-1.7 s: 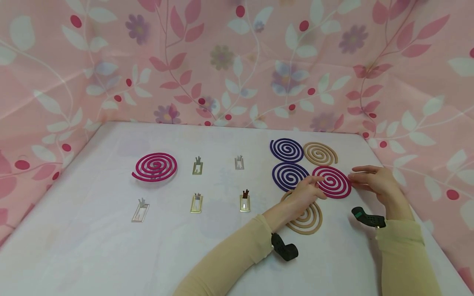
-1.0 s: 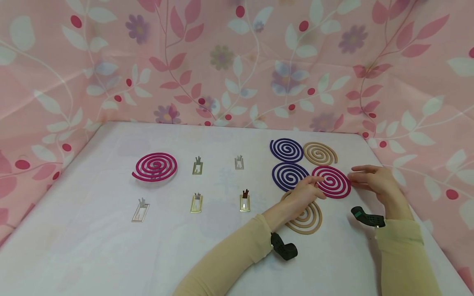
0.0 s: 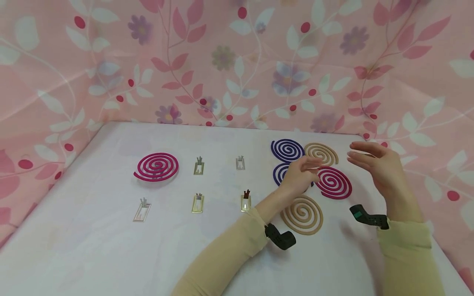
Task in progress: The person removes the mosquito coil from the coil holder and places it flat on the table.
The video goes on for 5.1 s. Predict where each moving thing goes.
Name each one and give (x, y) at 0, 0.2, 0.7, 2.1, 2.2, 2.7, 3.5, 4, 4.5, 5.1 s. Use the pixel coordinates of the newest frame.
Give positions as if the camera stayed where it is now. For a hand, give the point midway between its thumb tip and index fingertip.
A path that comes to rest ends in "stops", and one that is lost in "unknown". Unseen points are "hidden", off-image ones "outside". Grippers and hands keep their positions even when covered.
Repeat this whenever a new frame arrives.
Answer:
left hand: (321, 170) (317, 166) (261, 171) (125, 161) (126, 161) (127, 162) stops
right hand: (352, 147) (347, 144) (306, 147) (185, 136) (185, 139) (176, 163) (172, 171) (171, 167) stops

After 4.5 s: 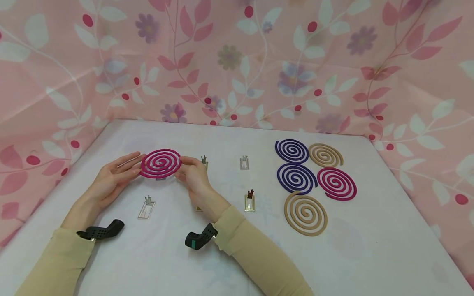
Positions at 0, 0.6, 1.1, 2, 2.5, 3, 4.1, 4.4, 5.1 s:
magenta spiral mosquito coil: (161, 163) (161, 163) (162, 162) (204, 168) (243, 181) (277, 186) (345, 205) (348, 211) (351, 218)
left hand: (135, 161) (134, 161) (136, 160) (181, 162) (220, 174) (259, 181) (327, 196) (329, 204) (336, 213)
right hand: (176, 163) (176, 162) (178, 160) (224, 162) (263, 178) (295, 182) (358, 192) (360, 197) (365, 200)

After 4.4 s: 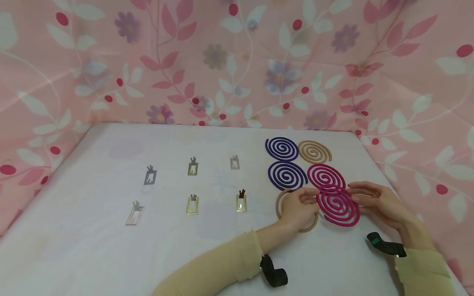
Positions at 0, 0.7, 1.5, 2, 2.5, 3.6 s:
magenta spiral mosquito coil: (338, 206) (342, 212) stops
left hand: (320, 201) (327, 209) (334, 215) (336, 216) (332, 213) (321, 197)

